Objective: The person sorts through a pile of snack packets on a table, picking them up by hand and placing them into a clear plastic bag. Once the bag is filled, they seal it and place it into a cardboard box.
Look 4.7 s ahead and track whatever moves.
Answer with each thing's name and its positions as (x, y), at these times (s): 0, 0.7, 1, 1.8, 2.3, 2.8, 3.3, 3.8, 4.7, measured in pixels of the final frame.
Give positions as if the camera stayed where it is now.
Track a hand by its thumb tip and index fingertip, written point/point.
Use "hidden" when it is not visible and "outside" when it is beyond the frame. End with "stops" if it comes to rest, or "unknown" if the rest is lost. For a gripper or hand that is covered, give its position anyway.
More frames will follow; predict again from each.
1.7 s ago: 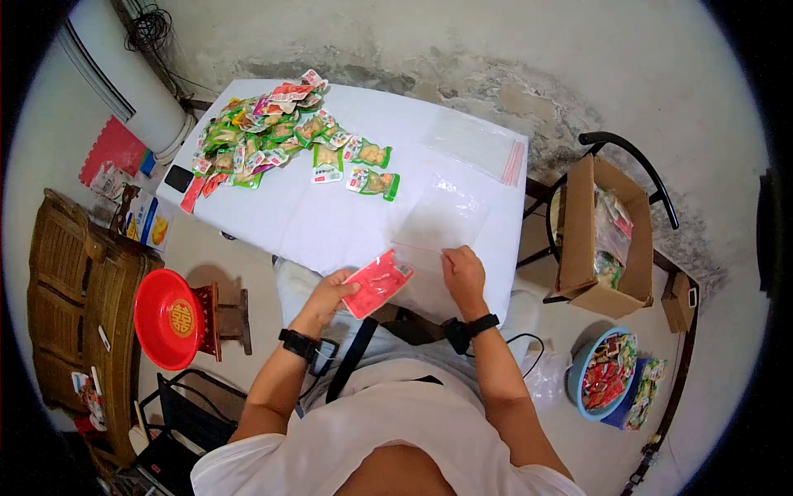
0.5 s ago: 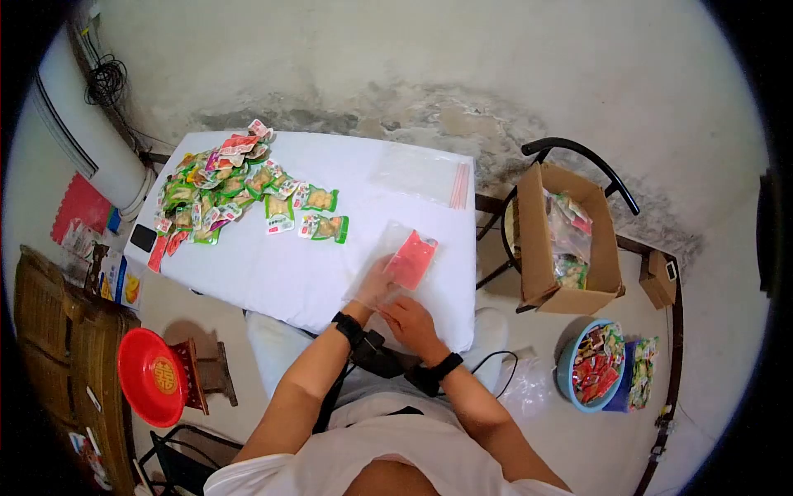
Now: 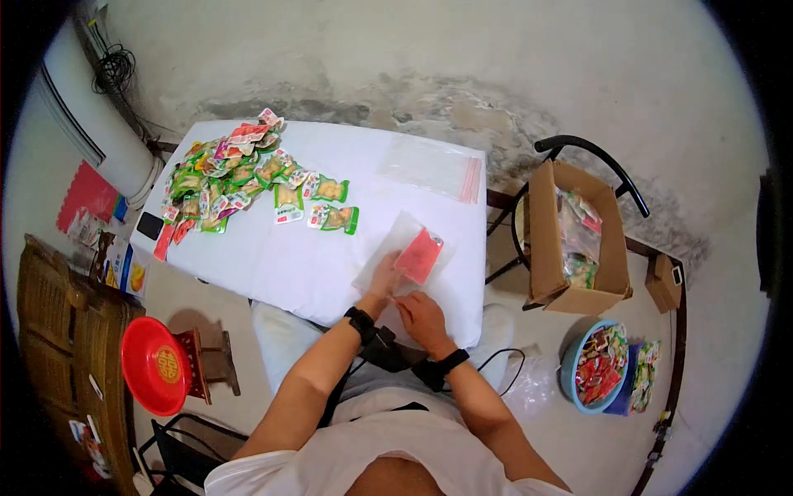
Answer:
clear plastic zip bag: (399, 258) (379, 256) (386, 273) (391, 268) (394, 266) (388, 260) (393, 263) stops
red snack packet: (420, 255) (391, 259) (401, 280) (401, 277) (410, 260) stops
green snack packet: (333, 218) (333, 218) (333, 218) (333, 218) (333, 218) (333, 218) (335, 219) (310, 260) (313, 266)
left hand: (406, 261)/(401, 248) (377, 279)/(380, 258) (388, 301)/(401, 281) (387, 278)/(381, 278) (394, 267)/(393, 258) (377, 308)/(380, 296) (321, 227)/(327, 223) (305, 252)/(301, 242) (309, 262)/(289, 245)
right hand: (400, 303)/(399, 299) (399, 298)/(395, 291) (388, 308)/(386, 301) (385, 311)/(384, 305) (387, 311)/(385, 307) (401, 301)/(400, 293) (400, 307)/(398, 302) stops

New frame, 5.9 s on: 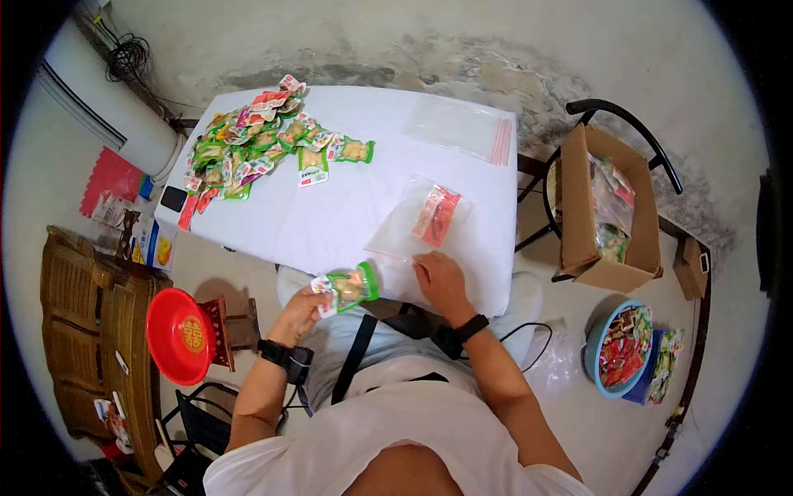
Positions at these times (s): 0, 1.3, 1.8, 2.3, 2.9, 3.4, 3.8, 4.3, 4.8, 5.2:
green snack packet: (346, 289) (414, 201) stops
light green snack packet: (312, 165) (312, 165) (312, 165) (312, 165) (318, 171) (336, 225) (343, 228) (347, 226) (327, 282) (388, 267)
left hand: (330, 292)/(334, 280) (412, 209)/(414, 197) (386, 247)/(397, 241) (329, 214)/(322, 196) (318, 206)/(314, 189) (327, 246)/(312, 235) (335, 245)/(321, 236) (338, 241)/(327, 234) (302, 282)/(306, 270) (368, 272)/(373, 257)

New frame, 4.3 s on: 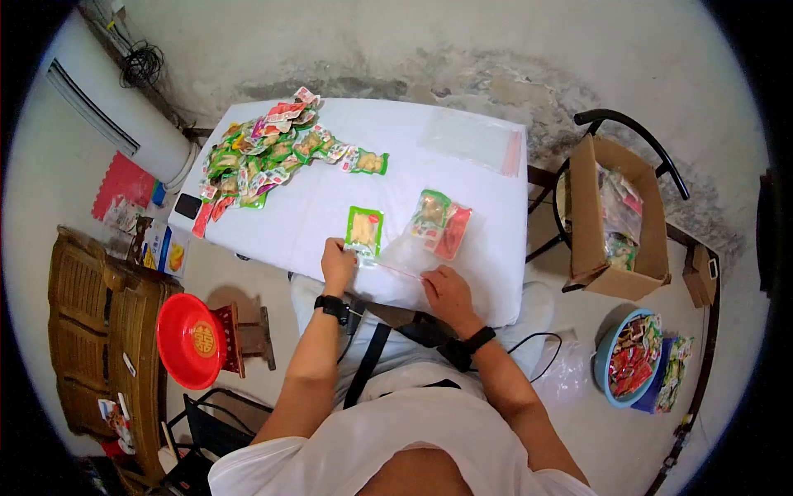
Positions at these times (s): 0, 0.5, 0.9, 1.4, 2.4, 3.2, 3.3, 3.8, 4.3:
light green snack packet: (362, 236) (342, 291) (402, 276) (446, 240) (454, 236) stops
left hand: (353, 250)/(342, 243) (317, 290)/(321, 278) (383, 280)/(387, 267) (428, 252)/(428, 233) (423, 266)/(425, 245) (279, 221)/(268, 213) (272, 218)/(259, 208) (255, 220)/(242, 213) (199, 263)/(204, 259)

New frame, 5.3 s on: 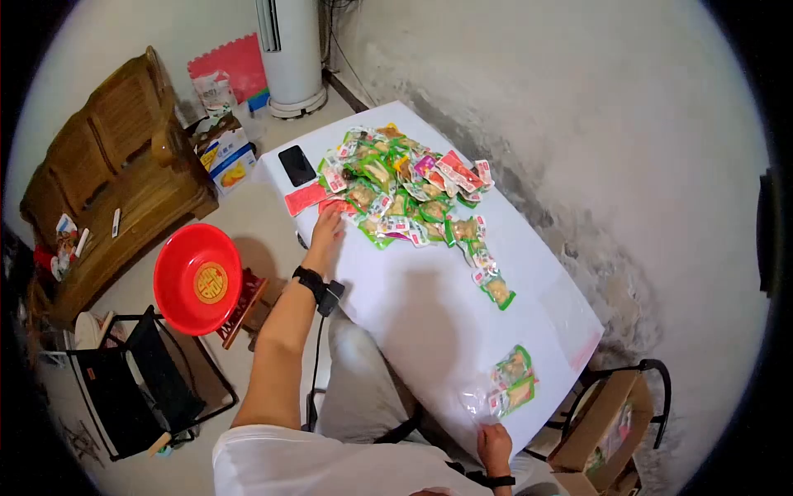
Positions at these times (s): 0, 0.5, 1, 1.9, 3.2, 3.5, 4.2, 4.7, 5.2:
clear plastic zip bag: (498, 387) (500, 386) (502, 385) (496, 386) (505, 386) (513, 386) (515, 393) stops
dark drumstick snack packet: (343, 174) (343, 174) (340, 174) (438, 281) (441, 281) (443, 279) (430, 306) (423, 311) (429, 325)
red snack packet: (305, 198) (305, 198) (305, 198) (305, 198) (448, 253) (441, 266) stops
left hand: (336, 209)/(336, 202) (329, 193)/(333, 184) (334, 186)/(338, 178) (397, 269)/(402, 255) (429, 262)/(430, 242) (443, 320)/(455, 291) (424, 337)/(429, 334) (420, 335)/(403, 321) (422, 343)/(410, 329)
right hand: (480, 428)/(481, 426) (491, 432)/(492, 428) (493, 428)/(493, 424) (483, 429)/(485, 426) (483, 427)/(484, 424) (487, 431)/(487, 430) (492, 424)/(498, 419) stops

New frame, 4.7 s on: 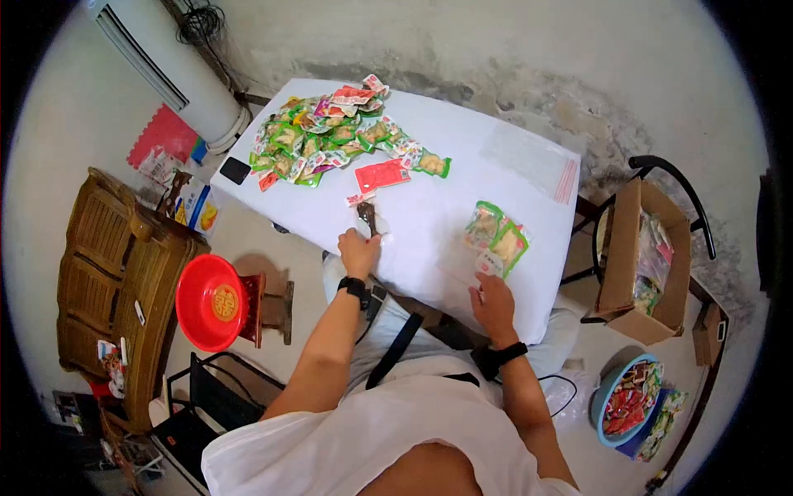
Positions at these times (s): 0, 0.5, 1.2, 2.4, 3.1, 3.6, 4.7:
dark drumstick snack packet: (367, 215) (380, 224) (388, 240) (462, 275) (488, 240) (487, 234) (482, 242)
left hand: (375, 236)/(356, 232) (381, 243)/(368, 237) (379, 229)/(365, 220) (441, 291)/(444, 279) (471, 255)/(481, 258) (473, 251)/(480, 254) (436, 288)/(449, 275)
right hand: (473, 288)/(478, 274) (475, 288)/(479, 277) (472, 289)/(476, 278) (478, 286)/(480, 278) (475, 286)/(476, 278) (477, 287)/(478, 279) (484, 310)/(483, 305)

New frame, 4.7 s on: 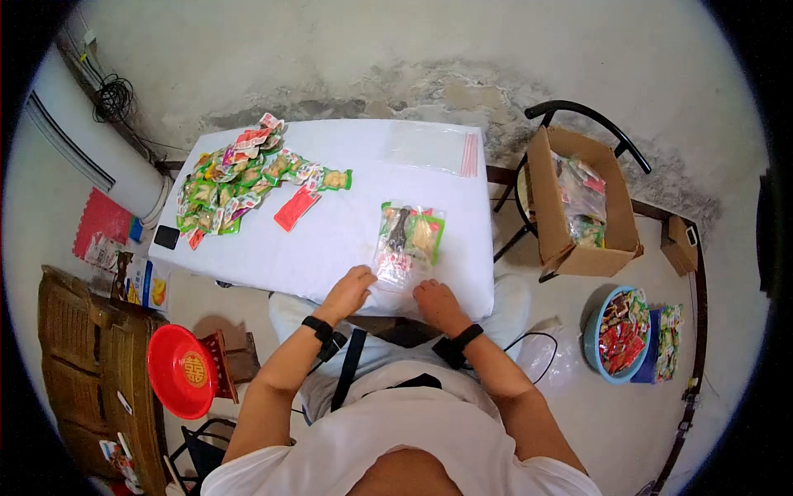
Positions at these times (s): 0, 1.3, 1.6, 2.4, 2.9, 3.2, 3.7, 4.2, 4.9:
clear plastic zip bag: (406, 248) (410, 265) (409, 265) (413, 266) (413, 264) (414, 264) stops
green snack packet: (388, 221) (392, 283) stops
light green snack packet: (424, 238) (447, 276) (447, 275) (447, 272) (446, 268) (447, 269) (448, 268) (448, 269) (448, 281)
dark drumstick snack packet: (398, 236) (393, 269) (393, 269) (394, 265) (393, 266) (394, 265) (395, 265) (394, 267) hidden
left hand: (368, 292)/(375, 277) (377, 228)/(384, 229) (377, 232)/(380, 228) (390, 236)/(393, 234) (390, 236)/(390, 233) (388, 237)/(390, 234) (386, 239)/(388, 237) (367, 241)/(370, 239) (430, 235)/(432, 219)
right hand: (421, 299)/(419, 295) (429, 233)/(428, 213) (398, 235)/(402, 230) (414, 232)/(417, 228) (439, 228)/(441, 225) (457, 224)/(458, 221) (466, 225)/(467, 222) (467, 228)/(467, 224) (459, 233)/(459, 231)

